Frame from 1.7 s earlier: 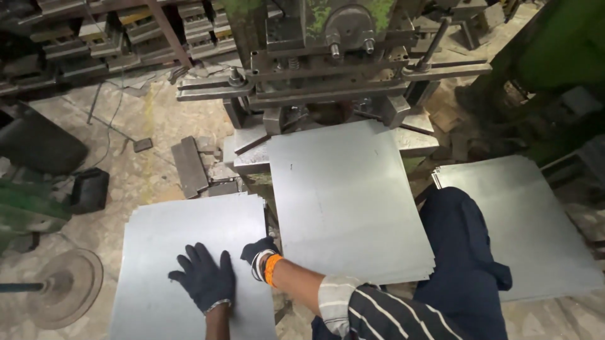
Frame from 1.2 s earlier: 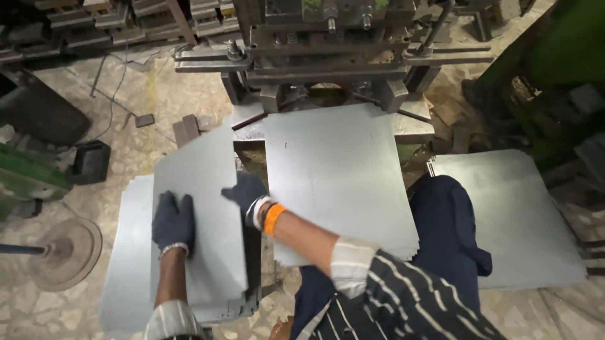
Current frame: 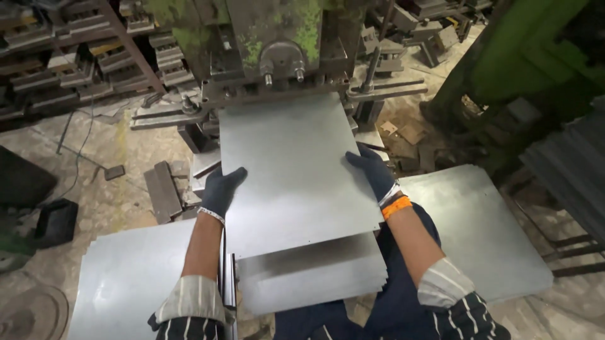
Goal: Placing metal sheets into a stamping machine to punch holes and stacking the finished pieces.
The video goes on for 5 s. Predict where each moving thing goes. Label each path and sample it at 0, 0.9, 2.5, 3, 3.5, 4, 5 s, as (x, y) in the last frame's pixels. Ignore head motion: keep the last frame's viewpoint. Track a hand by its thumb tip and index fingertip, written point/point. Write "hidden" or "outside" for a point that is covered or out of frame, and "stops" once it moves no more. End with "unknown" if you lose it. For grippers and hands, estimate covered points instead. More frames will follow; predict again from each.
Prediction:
grey metal sheet: (293, 170) (291, 151) (288, 211) stops
grey metal sheet: (147, 293) (147, 293) (147, 293) (150, 298) (166, 295) (171, 295) (172, 293)
left hand: (247, 169)/(235, 162) (245, 144)/(231, 148) (195, 218)/(193, 214) (80, 243)/(72, 233) (142, 267)/(110, 268) (37, 262)/outside (129, 274)/(88, 285)
right hand: (345, 155)/(353, 140) (332, 126)/(339, 117) (326, 188)/(333, 181) (166, 270)/(173, 263) (213, 263)/(225, 260) (205, 265)/(222, 259) (222, 278)/(225, 268)

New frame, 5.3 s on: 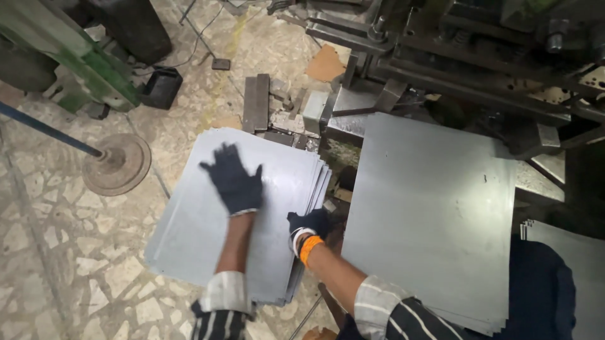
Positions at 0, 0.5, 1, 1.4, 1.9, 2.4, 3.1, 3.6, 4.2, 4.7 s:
grey metal sheet: (241, 212) (246, 214) (243, 219) (245, 210) (242, 213) (238, 205) (243, 204) (307, 192) (468, 185) (476, 158)
left hand: (259, 165)/(230, 144) (218, 166)/(186, 168) (257, 145)/(222, 135) (211, 152)/(184, 157) (200, 146)/(184, 160) (180, 133)/(170, 146) (190, 130)/(182, 138) (219, 116)/(226, 122) (407, 155)/(396, 140) (410, 136)/(398, 124)
right hand: (288, 215)/(312, 209) (277, 229)/(296, 197) (268, 231)/(281, 195) (266, 236)/(272, 197) (269, 242)/(272, 197) (293, 181)/(299, 179) (292, 186)/(318, 176) (375, 197)/(392, 173) (563, 195)/(568, 182) (576, 166)/(580, 155)

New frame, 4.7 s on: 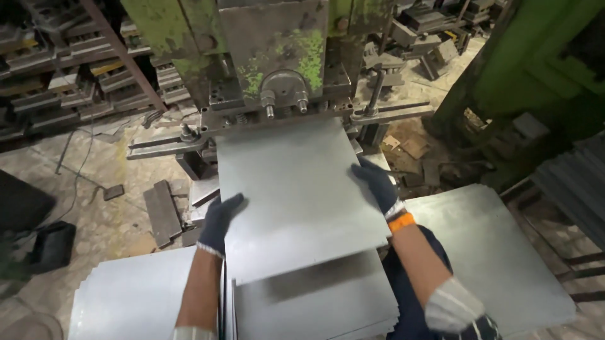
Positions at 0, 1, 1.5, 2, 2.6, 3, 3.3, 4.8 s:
grey metal sheet: (295, 194) (293, 181) (290, 176) (295, 177) (293, 180) (302, 238) (304, 268) (304, 268)
left hand: (242, 202)/(235, 195) (245, 170)/(234, 170) (246, 171)/(231, 174) (245, 168)/(231, 173) (245, 169)/(229, 170) (247, 241)/(227, 219) (195, 240)/(187, 234) (130, 304)/(99, 302)
right hand: (348, 169)/(353, 157) (342, 148)/(349, 140) (340, 145)/(345, 139) (343, 146)/(347, 140) (340, 149)/(344, 139) (337, 207)/(352, 194) (350, 196)/(357, 187) (202, 262)/(216, 257)

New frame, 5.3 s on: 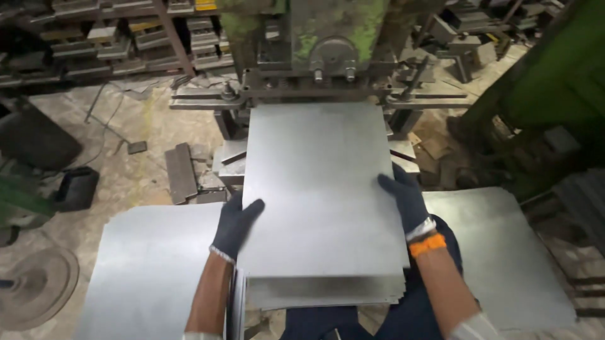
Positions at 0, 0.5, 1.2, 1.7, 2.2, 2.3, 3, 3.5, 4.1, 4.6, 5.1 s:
grey metal sheet: (321, 184) (329, 145) (325, 143) (320, 144) (317, 149) (317, 148) (320, 209) (319, 240) stops
grey metal sheet: (161, 279) (161, 279) (161, 279) (161, 279) (161, 279) (161, 279) (161, 279) (157, 285) (173, 266) (221, 211) (317, 175)
left hand: (266, 203)/(252, 191) (274, 143)/(264, 140) (273, 135)/(262, 135) (269, 134)/(259, 133) (269, 136)/(257, 135) (271, 136)/(258, 134) (262, 182)/(253, 178) (115, 191)/(105, 185) (166, 244)/(140, 240) (167, 218)/(142, 217) (270, 188)/(261, 182)
right hand: (376, 178)/(385, 162) (373, 129)/(381, 121) (373, 127)/(379, 120) (367, 125)/(373, 119) (367, 128)/(376, 120) (366, 126)/(374, 118) (365, 183)/(378, 169) (209, 222)/(214, 211) (216, 253)/(216, 257) (264, 185)/(272, 182) (367, 168)/(376, 155)

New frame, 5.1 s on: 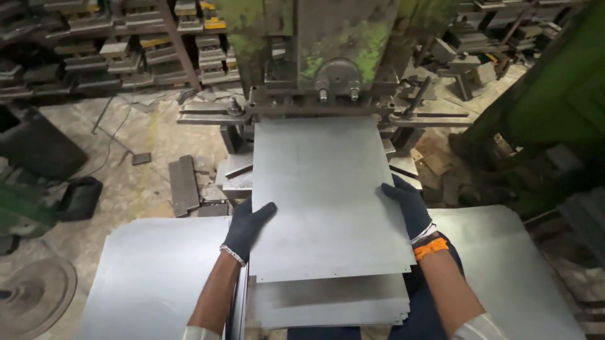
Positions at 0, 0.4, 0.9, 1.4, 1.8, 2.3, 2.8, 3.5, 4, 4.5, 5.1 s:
grey metal sheet: (326, 194) (332, 187) (330, 163) (331, 159) (334, 159) (329, 159) (328, 163) (331, 251) (326, 252) stops
left hand: (278, 207)/(268, 200) (281, 197)/(271, 193) (278, 153)/(268, 154) (278, 152)/(268, 155) (281, 150)/(270, 154) (278, 151)/(266, 157) (277, 149)/(262, 151) (275, 228)/(269, 228) (214, 218)/(211, 212) (95, 236)/(75, 226) (148, 253)/(126, 252)
right hand: (380, 188)/(388, 173) (384, 175)/(390, 162) (377, 143)/(383, 134) (371, 142)/(379, 134) (374, 143)/(380, 135) (372, 144)/(377, 139) (370, 144)/(375, 136) (375, 211)/(387, 201) (320, 212)/(322, 203) (207, 255)/(215, 244) (199, 255)/(215, 250)

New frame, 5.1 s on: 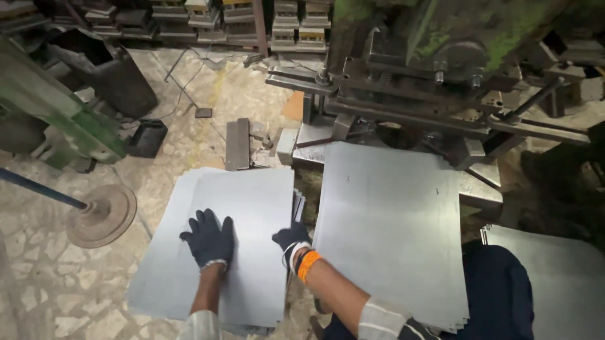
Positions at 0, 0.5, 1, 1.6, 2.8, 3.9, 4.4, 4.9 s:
grey metal sheet: (232, 244) (350, 219) (414, 189) (410, 168) (402, 167) (387, 234) stops
grey metal sheet: hidden (220, 243) (220, 243) (220, 243) (220, 243) (220, 243) (216, 257) (226, 257)
left hand: (230, 217)/(209, 211) (290, 219)/(291, 218) (388, 169)/(358, 165) (389, 139)/(368, 141) (387, 141)/(362, 140) (278, 195)/(279, 186) (200, 207)/(180, 189) (256, 228)/(235, 215)
right hand: (274, 231)/(287, 229) (433, 212)/(427, 198) (491, 193)/(504, 175) (487, 156)/(493, 145) (478, 156)/(486, 146) (395, 207)/(392, 200) (275, 240)/(286, 240) (276, 262)/(275, 256)

